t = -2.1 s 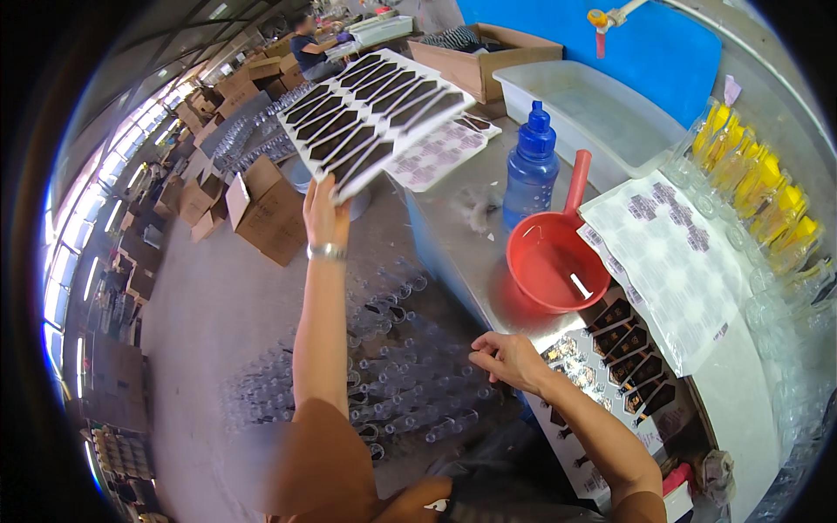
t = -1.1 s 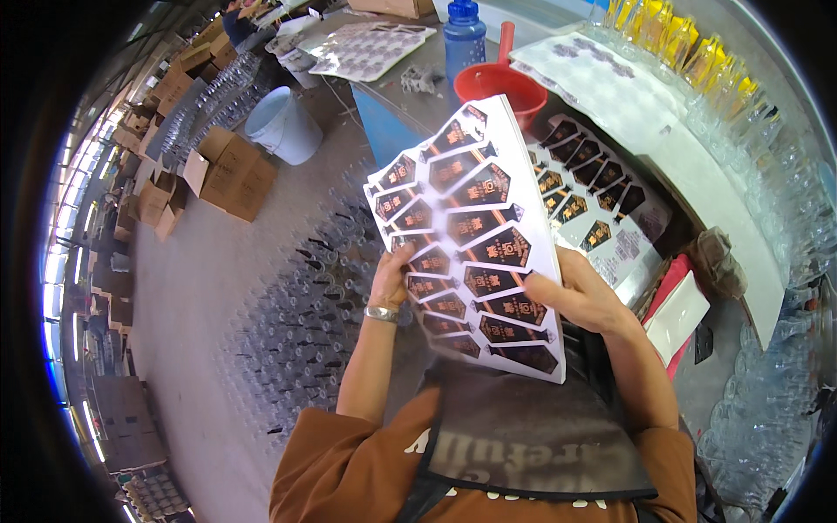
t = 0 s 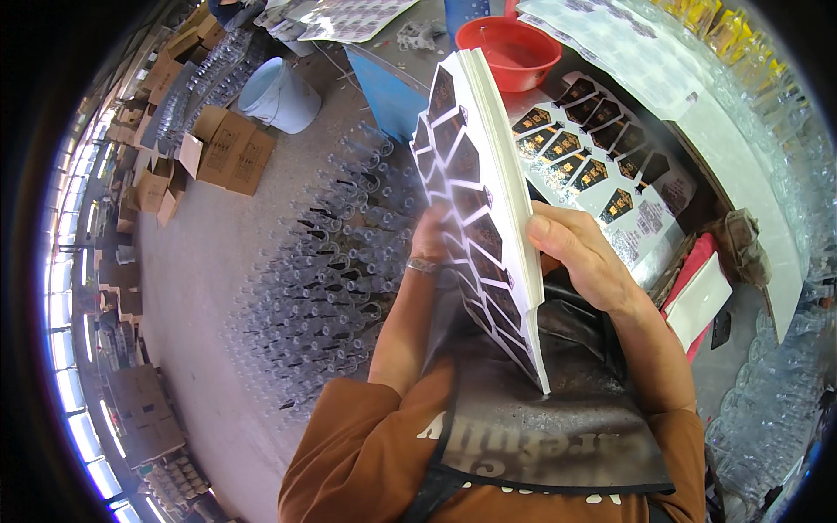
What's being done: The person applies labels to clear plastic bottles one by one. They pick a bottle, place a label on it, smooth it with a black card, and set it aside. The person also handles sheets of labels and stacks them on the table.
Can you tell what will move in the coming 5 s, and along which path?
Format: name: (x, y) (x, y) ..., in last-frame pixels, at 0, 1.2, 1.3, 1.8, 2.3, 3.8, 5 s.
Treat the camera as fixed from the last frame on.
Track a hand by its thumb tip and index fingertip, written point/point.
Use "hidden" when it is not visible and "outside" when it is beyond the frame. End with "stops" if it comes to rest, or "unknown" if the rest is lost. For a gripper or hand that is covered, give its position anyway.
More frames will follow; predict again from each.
stack of black label sheets: (484, 209) (496, 164) (499, 178) (497, 203) (502, 205) (366, 163) (380, 106)
batch of black label sheets: (473, 209) (437, 209) (400, 221) (401, 245) (411, 241) outside outside
left hand: (432, 205)/(452, 200) (417, 203)/(446, 195) (405, 204)/(438, 194) (376, 224)/(419, 205) (377, 220)/(419, 198) (319, 202)/(326, 185) (302, 162)/(313, 145)
right hand: (528, 227)/(502, 238) (504, 274)/(484, 232) (494, 296)/(473, 254) (522, 343)/(498, 296) (526, 339)/(502, 301) (700, 46)/(694, 39) outside

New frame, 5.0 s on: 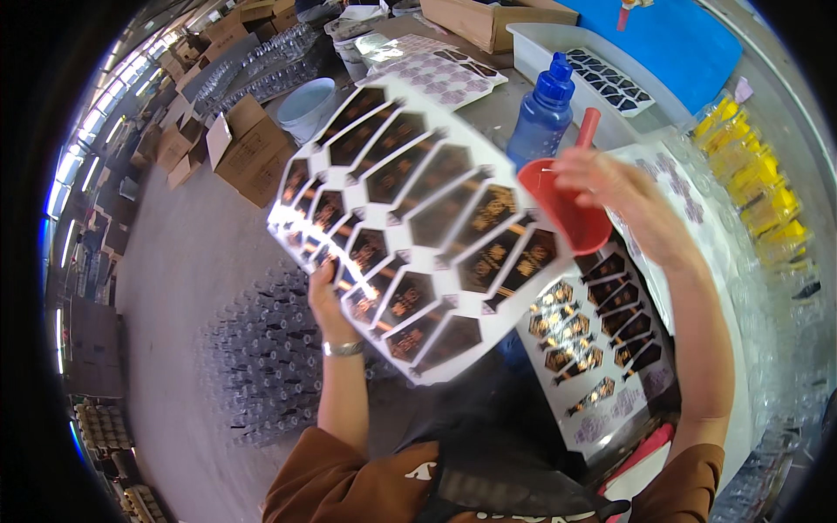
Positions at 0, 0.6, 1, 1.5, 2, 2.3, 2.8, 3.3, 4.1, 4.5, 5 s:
stack of black label sheets: (412, 229) (403, 396) (341, 467) (339, 449) (328, 388) (336, 400) (361, 184) (411, 78) (432, 72) stops
pink barcode label sheet: hidden hidden hidden (427, 352) (451, 303) (417, 332) (725, 154) (713, 169) (675, 178) (667, 183) (660, 189)
pink barcode label sheet: (442, 78) (442, 78) (442, 78) (442, 78) (442, 78) (442, 78) (442, 78) (442, 78) (442, 78) (423, 109) (425, 109)
left hand: (320, 267)/(334, 247) (411, 283)/(427, 280) (426, 321)/(452, 323) (426, 316)/(447, 318) (413, 343)/(431, 344) (403, 350)/(419, 349) (331, 223)/(344, 213) (382, 78)/(375, 76) (424, 134)/(412, 112) (412, 131)/(407, 116) (411, 127)/(408, 116)
right hand: (593, 162)/(568, 162) (465, 393)/(460, 370) (401, 454)/(427, 357) (406, 456)/(432, 362) (527, 423)/(522, 409) (521, 409)/(511, 385) (794, 337)/(774, 336) (777, 347)/(790, 329) (753, 338)/(777, 305) (739, 336)/(769, 310) (739, 331)/(758, 300)

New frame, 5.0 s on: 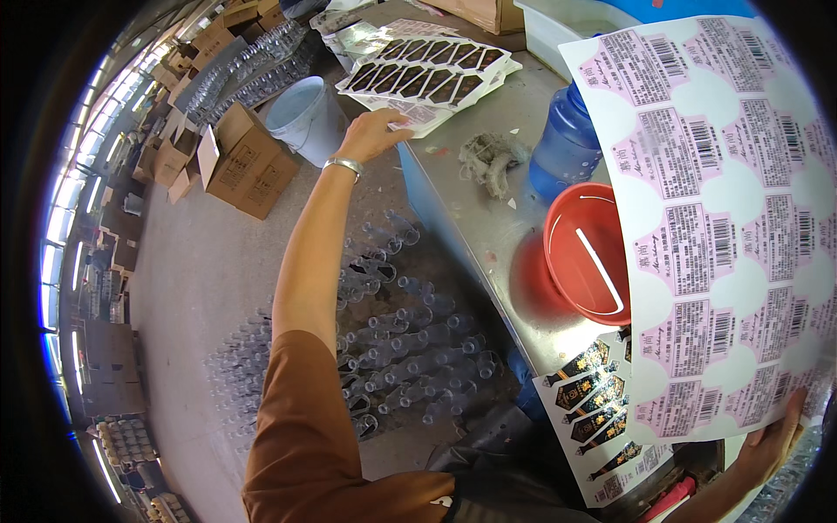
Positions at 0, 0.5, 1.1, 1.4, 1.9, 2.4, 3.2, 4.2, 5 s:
pink barcode label sheet: (719, 229) (714, 232) (714, 232) (721, 233) (745, 257) hidden hidden hidden hidden
pink barcode label sheet: (421, 116) (421, 116) (428, 102) (423, 83) (305, 93) hidden hidden hidden hidden
left hand: (408, 136)/(403, 120) (405, 134)/(400, 120) (392, 78)/(390, 79) (391, 39)/(382, 43) (293, 26)/(286, 38) unknown
right hand: (774, 416)/(800, 386) (769, 419)/(797, 390) (769, 423)/(793, 399) (772, 425)/(800, 397) (774, 415)/(783, 385) (770, 490)/(775, 458) outside outside unknown

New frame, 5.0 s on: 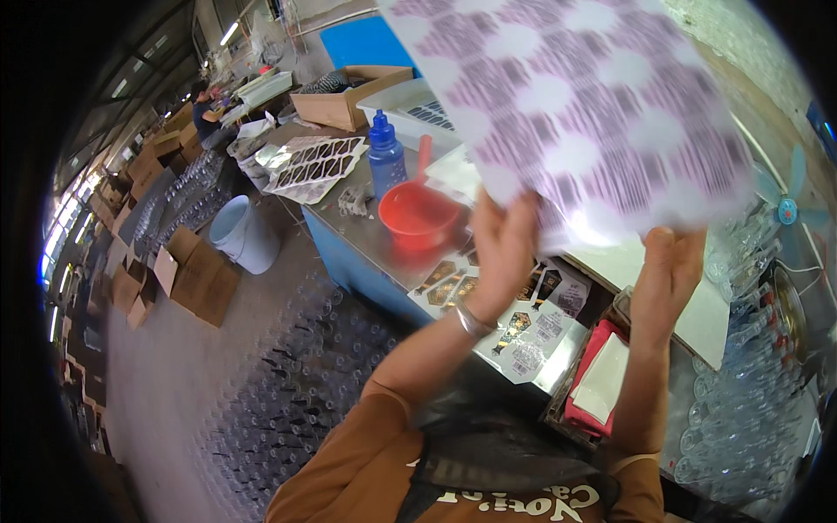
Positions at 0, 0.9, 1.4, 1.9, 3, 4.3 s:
pink barcode label sheet: (575, 111) (443, 86) (458, 105) stops
pink barcode label sheet: (575, 111) (443, 86) (458, 105) stops
clear bottle: hidden (507, 107) (507, 107) (507, 107) (525, 116) (652, 220)
left hand: (526, 194)/(519, 171) (435, 93)/(427, 97) (497, 78)/(461, 68) (521, 62)/(503, 48) (530, 79)/(521, 80) (696, 185)/(692, 171)
right hand: (664, 224)/(685, 190) (708, 317)/(703, 304) (688, 307)/(681, 302) (689, 311)/(683, 307) (684, 312)/(676, 309) (704, 404)/(698, 397)

